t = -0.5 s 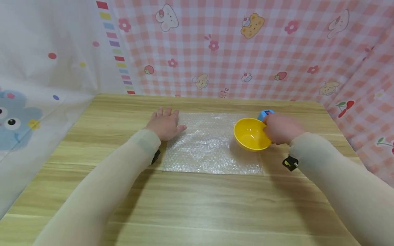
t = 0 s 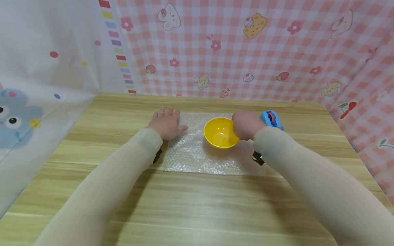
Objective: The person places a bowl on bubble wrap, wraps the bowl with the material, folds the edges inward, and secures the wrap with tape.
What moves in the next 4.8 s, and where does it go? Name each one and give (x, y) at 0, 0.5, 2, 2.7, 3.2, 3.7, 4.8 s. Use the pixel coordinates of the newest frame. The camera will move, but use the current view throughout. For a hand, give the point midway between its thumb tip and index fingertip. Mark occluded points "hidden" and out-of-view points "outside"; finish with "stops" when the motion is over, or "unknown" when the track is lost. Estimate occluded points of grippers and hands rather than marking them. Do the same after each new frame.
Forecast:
clear bubble wrap sheet: (212, 150) (212, 150) (215, 153) (216, 154) (218, 154) (219, 154) (220, 157)

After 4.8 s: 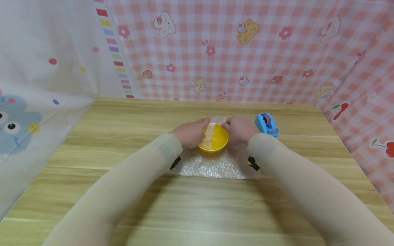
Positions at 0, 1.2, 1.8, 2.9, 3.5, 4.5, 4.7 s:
right hand: (223, 128) (241, 137) (242, 129) (235, 125) (226, 132) (221, 144) (221, 144)

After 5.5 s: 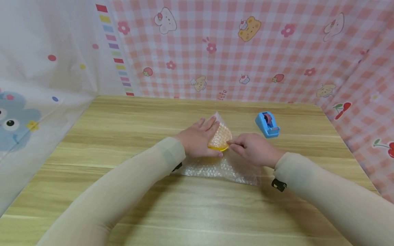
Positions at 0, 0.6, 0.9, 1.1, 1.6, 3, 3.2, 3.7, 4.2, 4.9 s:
clear bubble wrap sheet: (220, 159) (221, 158) (221, 158) (222, 158) (221, 158) (221, 157) (221, 157) (219, 156) (214, 154) (212, 154)
right hand: (226, 146) (237, 146) (243, 152) (245, 152) (245, 162) (244, 153) (242, 148) (233, 139) (229, 133) (222, 134)

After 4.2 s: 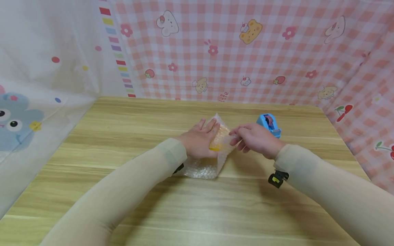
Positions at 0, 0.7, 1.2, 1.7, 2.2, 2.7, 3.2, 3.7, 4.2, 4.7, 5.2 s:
yellow plastic bowl: (219, 140) (217, 141) (215, 141) (213, 142) (210, 141) (209, 140) hidden hidden hidden (207, 138) (208, 139)
clear bubble wrap sheet: (215, 156) (214, 155) (212, 155) (210, 159) (205, 157) (197, 154) (195, 153) (194, 150) (195, 150) stops
left hand: (219, 138) (217, 137) (214, 136) (214, 135) (206, 137) (185, 147) (178, 148) (175, 144) (173, 151) (177, 146) (183, 141)
right hand: (230, 134) (224, 136) (219, 133) (211, 129) (207, 129) (207, 127) unknown

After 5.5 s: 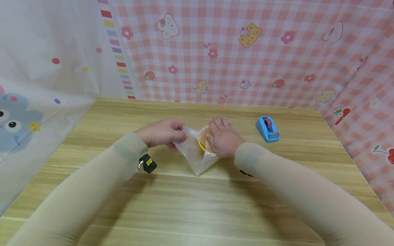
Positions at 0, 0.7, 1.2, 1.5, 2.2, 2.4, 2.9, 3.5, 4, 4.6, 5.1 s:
yellow plastic bowl: (207, 141) (208, 141) (209, 141) (210, 141) (216, 138) (216, 138) (216, 138) (218, 139) (218, 139) (219, 138) hidden
clear bubble wrap sheet: (198, 150) (205, 150) (207, 151) (208, 147) (214, 142) (214, 141) (216, 141) (219, 142) (219, 141) (220, 140) hidden
left hand: (187, 138) (199, 131) (204, 136) (210, 141) (213, 139) (215, 137) (219, 137) stops

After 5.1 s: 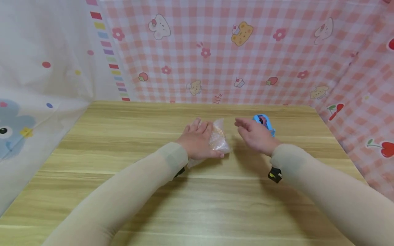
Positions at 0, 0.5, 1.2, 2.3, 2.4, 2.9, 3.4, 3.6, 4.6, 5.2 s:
blue tape dispenser: (264, 124) (264, 124) (262, 127) (263, 129) (264, 128) (264, 130) stops
right hand: (234, 122) (265, 119) (264, 128) (266, 127) (266, 127) (266, 125) (265, 129) stops

